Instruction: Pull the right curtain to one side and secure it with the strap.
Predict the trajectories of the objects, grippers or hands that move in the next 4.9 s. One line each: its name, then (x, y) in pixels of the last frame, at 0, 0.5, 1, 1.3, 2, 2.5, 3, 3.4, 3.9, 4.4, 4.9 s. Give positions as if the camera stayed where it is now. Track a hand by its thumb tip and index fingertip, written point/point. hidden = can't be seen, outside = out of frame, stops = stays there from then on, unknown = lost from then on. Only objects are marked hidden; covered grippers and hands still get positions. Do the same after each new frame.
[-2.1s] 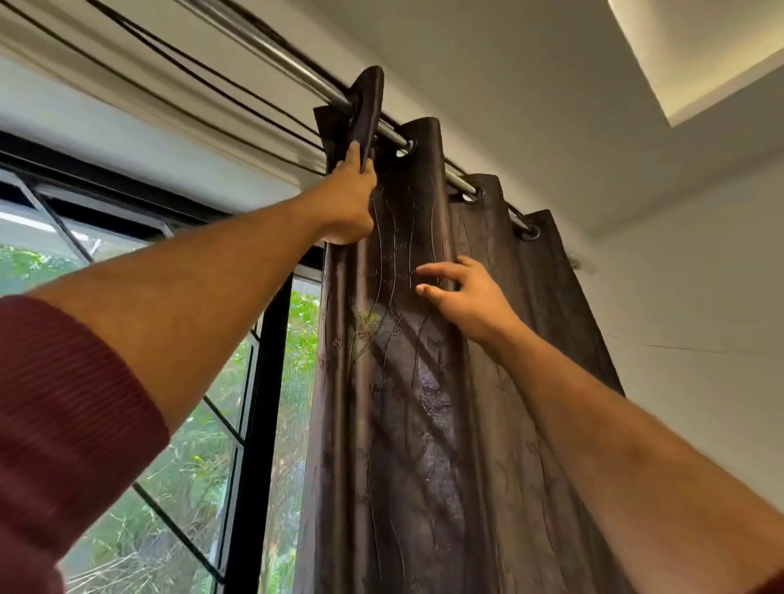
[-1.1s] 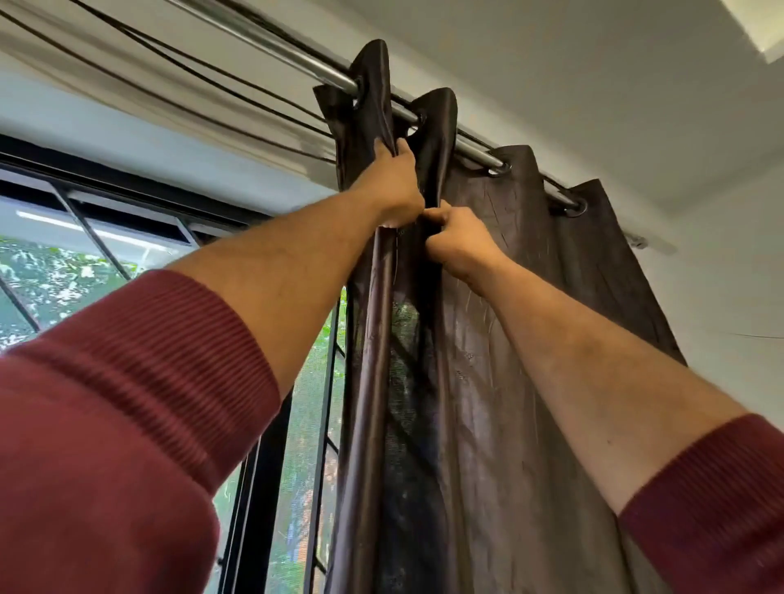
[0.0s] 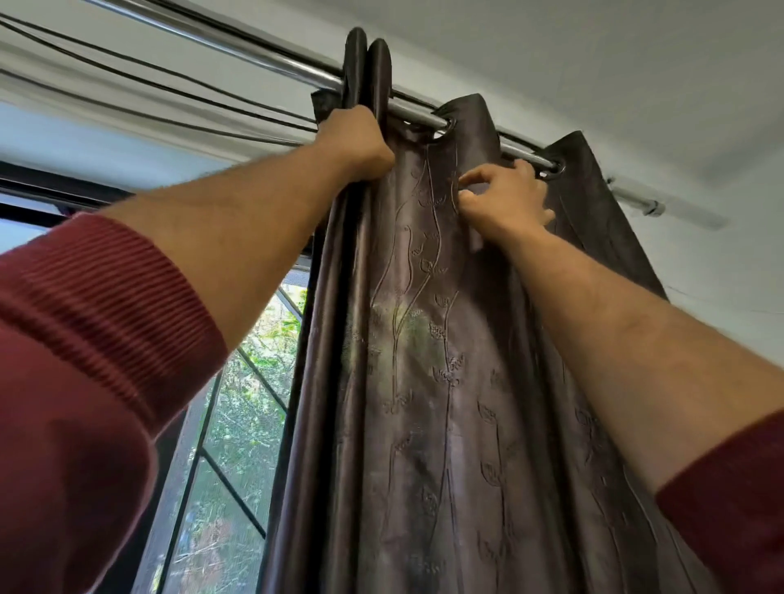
dark brown curtain: (453, 367) (437, 359) (428, 361) (415, 358) (401, 358) (421, 359) (371, 394) outside outside outside outside
left hand: (374, 160)/(363, 148) (390, 169)/(388, 110) (377, 158)/(377, 148) (364, 164)/(377, 158) (364, 151)/(361, 147) (368, 156)/(357, 85) (378, 209)/(380, 135) (338, 531)/(349, 413) outside outside outside
right hand: (462, 199)/(455, 185) (455, 183)/(444, 190) (393, 134)/(392, 142) (451, 144)/(475, 117) (351, 137)/(371, 113) (460, 170)/(467, 144) (380, 196)/(371, 174) (340, 495)/(396, 382) outside outside outside

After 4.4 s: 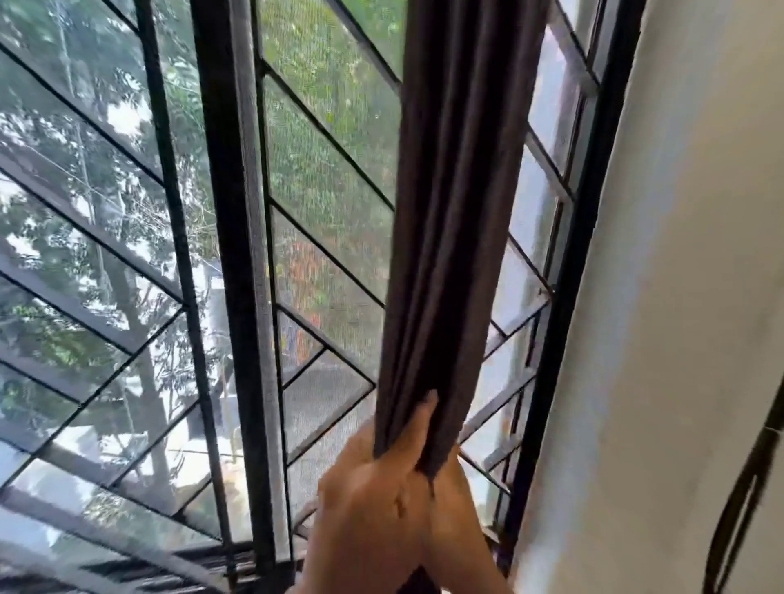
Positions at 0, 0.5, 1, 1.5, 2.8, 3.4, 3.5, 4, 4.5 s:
dark brown curtain: (447, 269) (383, 385) (391, 438) (426, 388) (401, 353) (399, 382) (403, 383) (392, 377) (401, 362)
dark fabric curtain strap: hidden hidden hidden hidden (326, 457) (301, 574) (287, 582) (347, 540) (357, 503)
left hand: (411, 473)/(436, 392) (382, 433)/(381, 426) (372, 487)/(311, 413) (405, 578)/(415, 513) (363, 490)/(367, 473) (315, 540)/(326, 563) (309, 571)/(325, 567) (352, 510)/(350, 549) (357, 495)/(376, 519)
right hand: (387, 458)/(392, 417) (443, 441)/(406, 441) (392, 469)/(447, 381) (407, 440)/(398, 440) (348, 522)/(349, 475) (350, 522)/(349, 487) (346, 524)/(352, 485) (341, 481)/(371, 494) (374, 518)/(360, 483)

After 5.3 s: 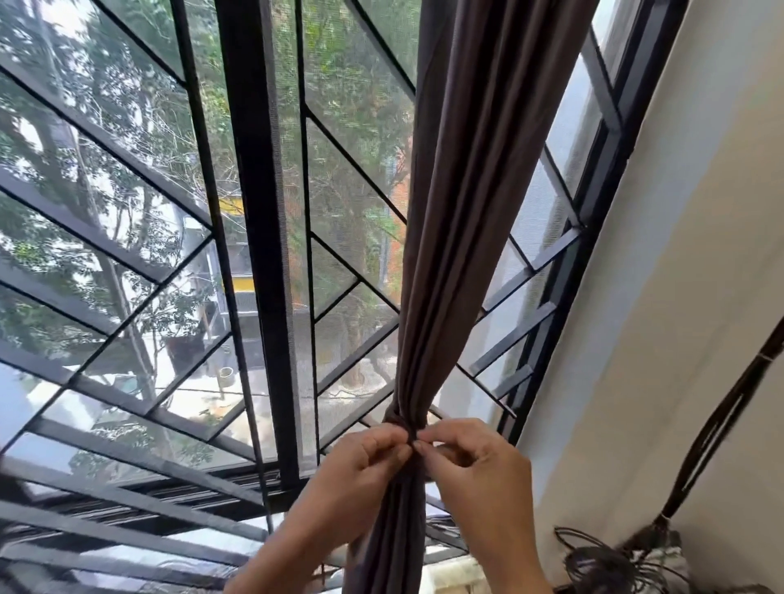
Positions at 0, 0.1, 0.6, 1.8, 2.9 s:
dark brown curtain: (447, 282) (439, 283) (423, 284) (409, 279) (423, 304)
dark fabric curtain strap: (408, 429) (406, 430) (387, 459) (370, 442) (381, 430)
left hand: (407, 449)/(416, 464) (405, 450)/(409, 466) (392, 427)/(378, 458) (378, 445)/(378, 444) (377, 439)/(380, 435)
right hand: (415, 452)/(416, 428) (411, 454)/(410, 427) (391, 490)/(392, 473) (370, 449)/(373, 441) (382, 432)/(397, 385)

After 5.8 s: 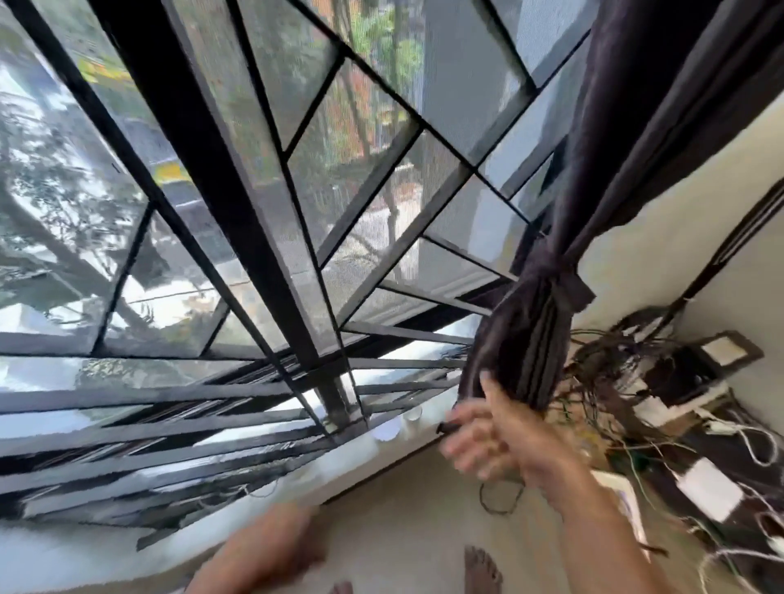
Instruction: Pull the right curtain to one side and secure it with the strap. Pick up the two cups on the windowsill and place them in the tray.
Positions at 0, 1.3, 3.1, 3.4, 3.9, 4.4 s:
larger white cup: (387, 431) (392, 424) outside outside hidden hidden
small white cup: (413, 418) (411, 418) outside outside hidden outside
left hand: (319, 535)/(310, 526) (392, 449)/(385, 430) outside outside outside outside
right hand: (479, 375)/(453, 424) (415, 438)/(421, 416) outside outside outside outside

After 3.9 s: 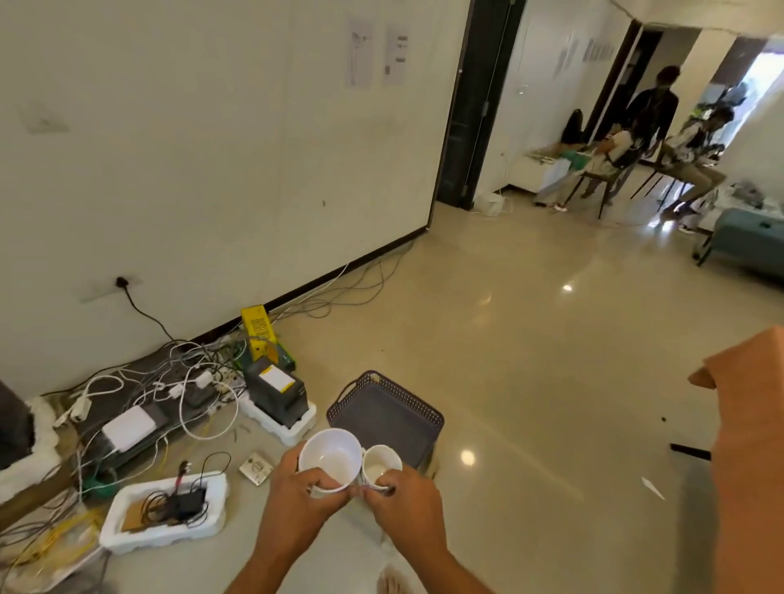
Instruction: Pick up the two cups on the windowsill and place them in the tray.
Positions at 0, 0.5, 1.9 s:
larger white cup: (330, 459) (388, 372) (383, 397)
small white cup: (381, 467) (414, 403) (406, 428)
left hand: (358, 496)/(336, 495) (398, 409)/(389, 400) (383, 428)/(384, 411)
right hand: (365, 481)/(378, 490) (400, 406)/(405, 411) (399, 433)/(403, 424)

